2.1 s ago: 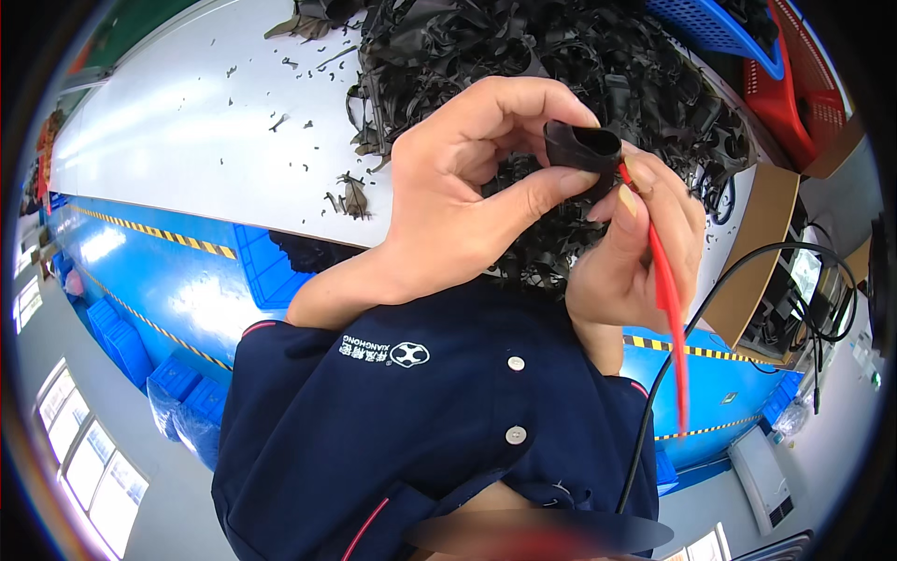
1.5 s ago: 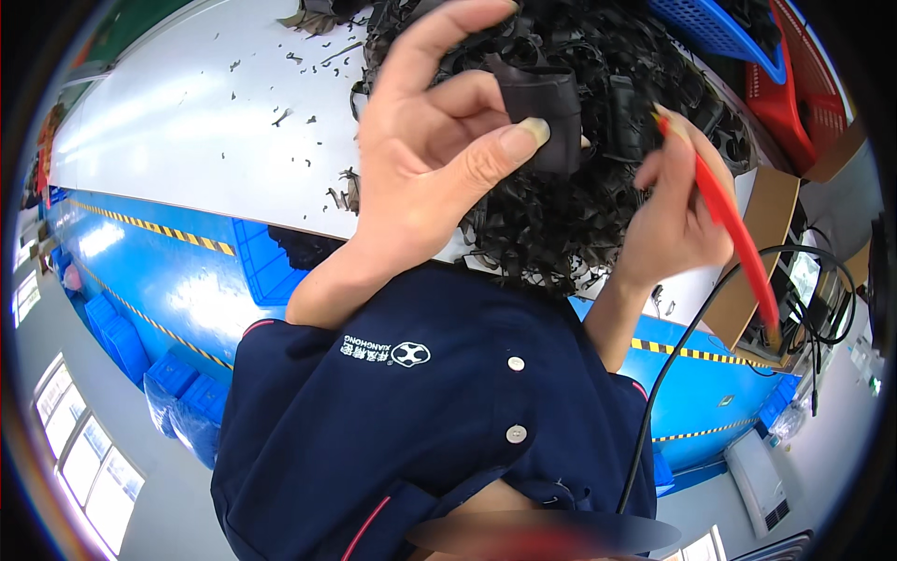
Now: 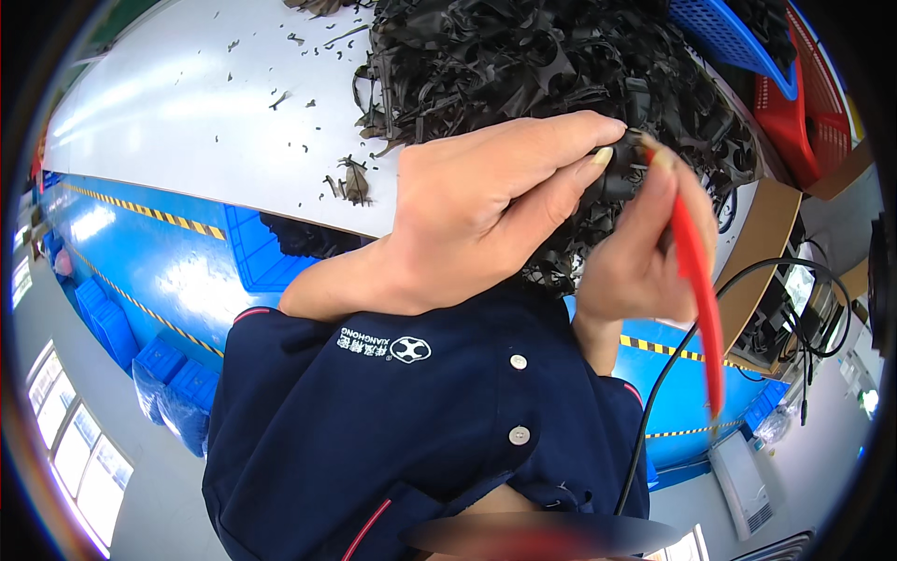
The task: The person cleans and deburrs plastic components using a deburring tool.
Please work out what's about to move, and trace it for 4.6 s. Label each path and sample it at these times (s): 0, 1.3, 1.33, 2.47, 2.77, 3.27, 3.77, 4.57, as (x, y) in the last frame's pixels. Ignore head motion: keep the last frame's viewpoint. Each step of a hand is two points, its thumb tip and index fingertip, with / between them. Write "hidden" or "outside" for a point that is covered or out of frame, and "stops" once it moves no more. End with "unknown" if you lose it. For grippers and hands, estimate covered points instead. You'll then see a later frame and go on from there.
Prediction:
red deburring tool: (697, 273) (726, 240) (723, 254) (731, 223) (723, 269) (754, 198) (729, 156) (758, 218)
black plastic sleeve: (621, 163) (610, 162) (608, 164) (616, 168) (626, 180) (630, 123) (651, 120) hidden
left hand: (575, 156)/(601, 122) (575, 173)/(601, 130) (576, 174)/(602, 132) (569, 184)/(606, 136) (574, 195)/(605, 150) (589, 148)/(616, 88) (652, 192)/(661, 98) unknown
right hand: (661, 170)/(663, 143) (684, 183)/(659, 165) (675, 183)/(663, 166) (728, 201)/(689, 172) (679, 166)/(673, 146) (693, 127)/(693, 120) (732, 154)/(687, 135) (733, 161)/(714, 151)

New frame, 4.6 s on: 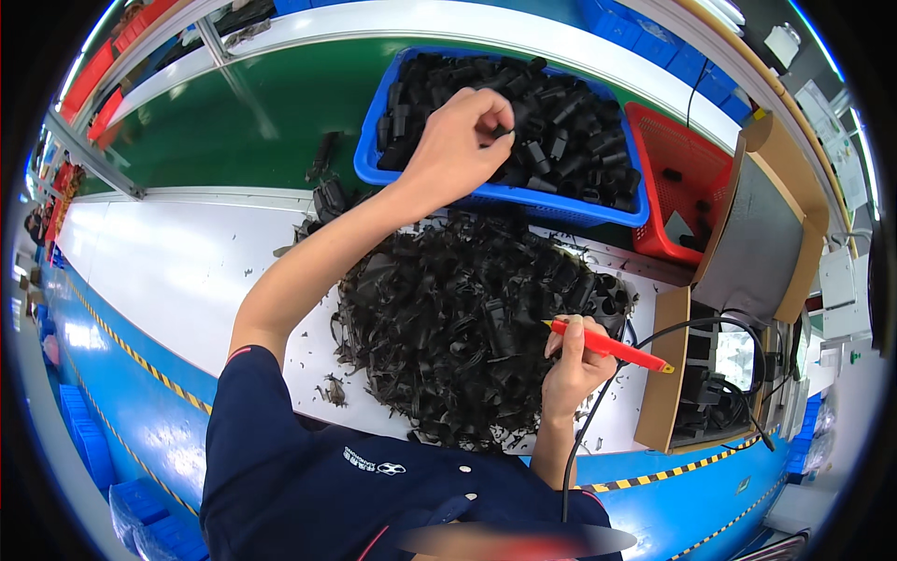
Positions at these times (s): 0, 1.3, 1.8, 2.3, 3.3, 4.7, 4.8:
red deburring tool: (610, 346) (608, 330) (602, 318) (568, 315) (566, 339) (566, 354) (571, 349)
black plastic sleeve: hidden hidden (567, 309) (531, 332) (490, 302) (484, 359) (483, 363)
left hand: (510, 138)/(506, 124) (500, 288)/(501, 283) (491, 194)/(496, 182) (487, 325)/(526, 306) (482, 329)/(473, 294) (493, 375)/(489, 348) (492, 375)/(481, 342)
right hand: (574, 320)/(561, 320) (592, 312)/(571, 307) (595, 314)/(567, 315) (590, 301)/(553, 313) (550, 320)/(527, 303) (528, 296)/(534, 293) (527, 293)/(530, 290)

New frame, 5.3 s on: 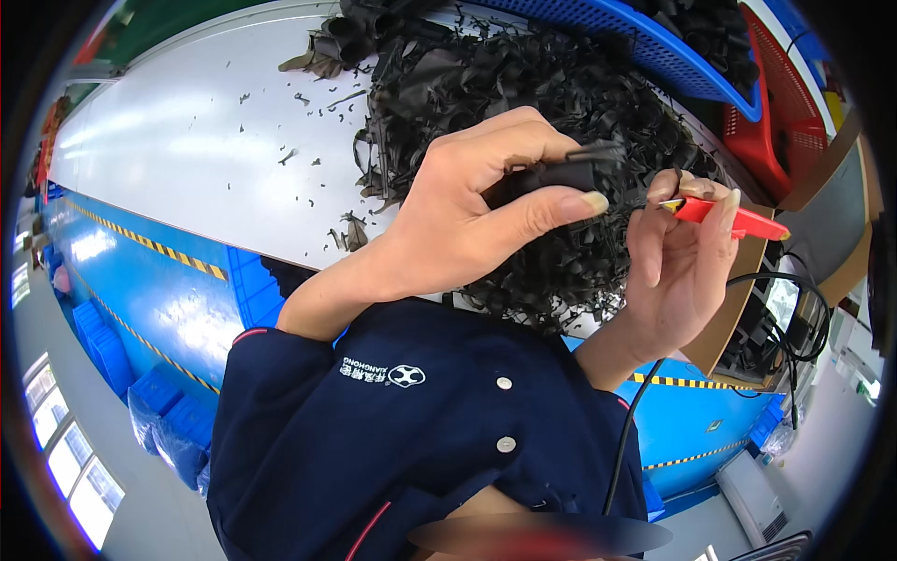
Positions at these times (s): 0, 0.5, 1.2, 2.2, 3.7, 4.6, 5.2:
red deburring tool: (726, 219) (710, 222) (717, 227) (701, 231) (709, 276) (711, 248) (701, 255)
black plastic sleeve: (568, 175) (570, 188) (572, 233) (593, 202) (675, 201) (586, 191) (581, 191)
left hand: (586, 209)/(584, 171) (578, 215)/(580, 178) (590, 263)/(567, 235) (592, 183)/(593, 181) (605, 185)/(599, 151) (558, 216)/(578, 159) (554, 206)/(574, 165)
right hand: (734, 197)/(694, 180) (687, 196)/(652, 187) (671, 167)/(675, 156) (685, 218)/(643, 195) (728, 299)/(696, 270) (711, 239)/(664, 199) (660, 216)/(649, 198)

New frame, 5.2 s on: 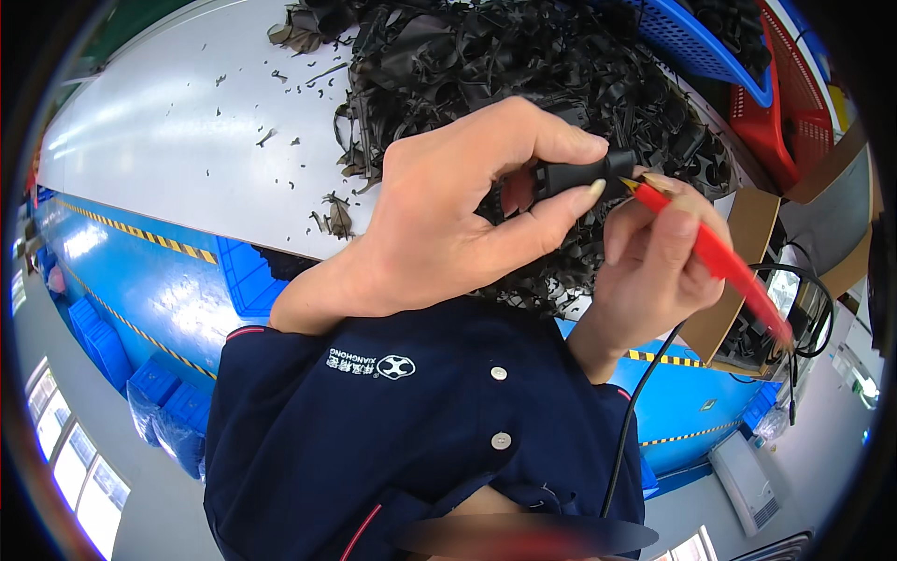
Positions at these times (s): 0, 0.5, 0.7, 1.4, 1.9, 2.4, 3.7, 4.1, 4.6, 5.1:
red deburring tool: (713, 252) (713, 219) (712, 225) (715, 233) (697, 200) (696, 190) (663, 215) (694, 237) (731, 240) (725, 217)
black plastic sleeve: (583, 174) (600, 179) (601, 182) (592, 188) (602, 166) (647, 176) hidden hidden hidden hidden
left hand: (552, 189)/(576, 144) (557, 181)/(586, 150) (558, 182)/(585, 152) (564, 197)/(590, 154) (583, 185)/(598, 138) outside outside outside outside (560, 153)/(528, 86)
right hand: (671, 206)/(659, 184) (714, 202)/(666, 184) (712, 208)/(664, 188) (677, 175)/(663, 158) (630, 183)/(636, 157) (696, 192)/(674, 173) (625, 150)/(643, 147) (660, 157)/(674, 155) (713, 182)/(708, 171) (735, 205)/(691, 164)

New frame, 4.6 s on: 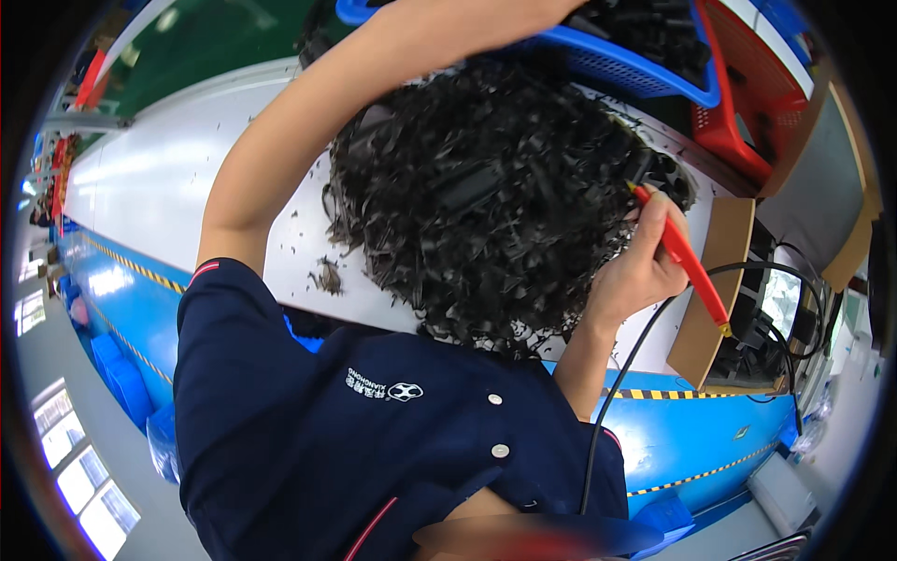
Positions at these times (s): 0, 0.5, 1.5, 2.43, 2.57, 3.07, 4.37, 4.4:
red deburring tool: (684, 254) (658, 227) (599, 263) (622, 286) (629, 274) (627, 246) stops
black plastic sleeve: (467, 187) (476, 189) (499, 196) (519, 257) (506, 267) (495, 239) (496, 226) (496, 226)
left hand: (619, 4)/outside (487, 196)/(456, 146) (512, 227)/(496, 176) (526, 282)/(550, 200) (527, 297)/(542, 199) (491, 261)/(493, 247) (503, 248)/(485, 227) (502, 248)/(485, 227)
right hand: (656, 201)/(652, 192) (666, 213)/(618, 186) (572, 236)/(549, 202) (587, 191)/(601, 182) (589, 185)/(597, 178) (578, 172)/(587, 169) (638, 227)/(576, 220) (634, 230)/(575, 221)

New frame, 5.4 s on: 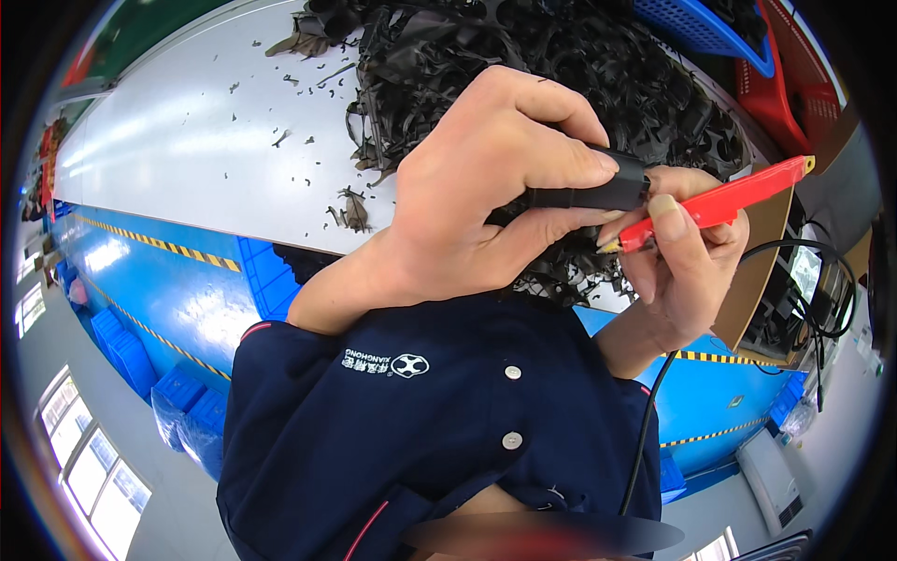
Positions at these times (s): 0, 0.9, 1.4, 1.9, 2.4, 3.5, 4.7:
red deburring tool: (712, 205) (612, 319) (748, 214) (723, 218) (713, 206) (713, 193) (727, 198)
black plastic sleeve: (596, 182) (598, 137) (594, 146) (599, 153) (593, 146) (606, 151) (648, 137)
left hand: (586, 203)/(606, 160) (569, 134)/(563, 124) (571, 183)/(577, 113) (553, 179)/(581, 122) (563, 181)/(587, 135) (558, 167)/(576, 149) (478, 24)/(542, 2)
right hand: (652, 196)/(637, 182) (586, 173)/(621, 178) (771, 217)/(712, 129) (741, 208)/(677, 171) (721, 191)/(665, 160) (712, 174)/(665, 151) (714, 187)/(679, 158)

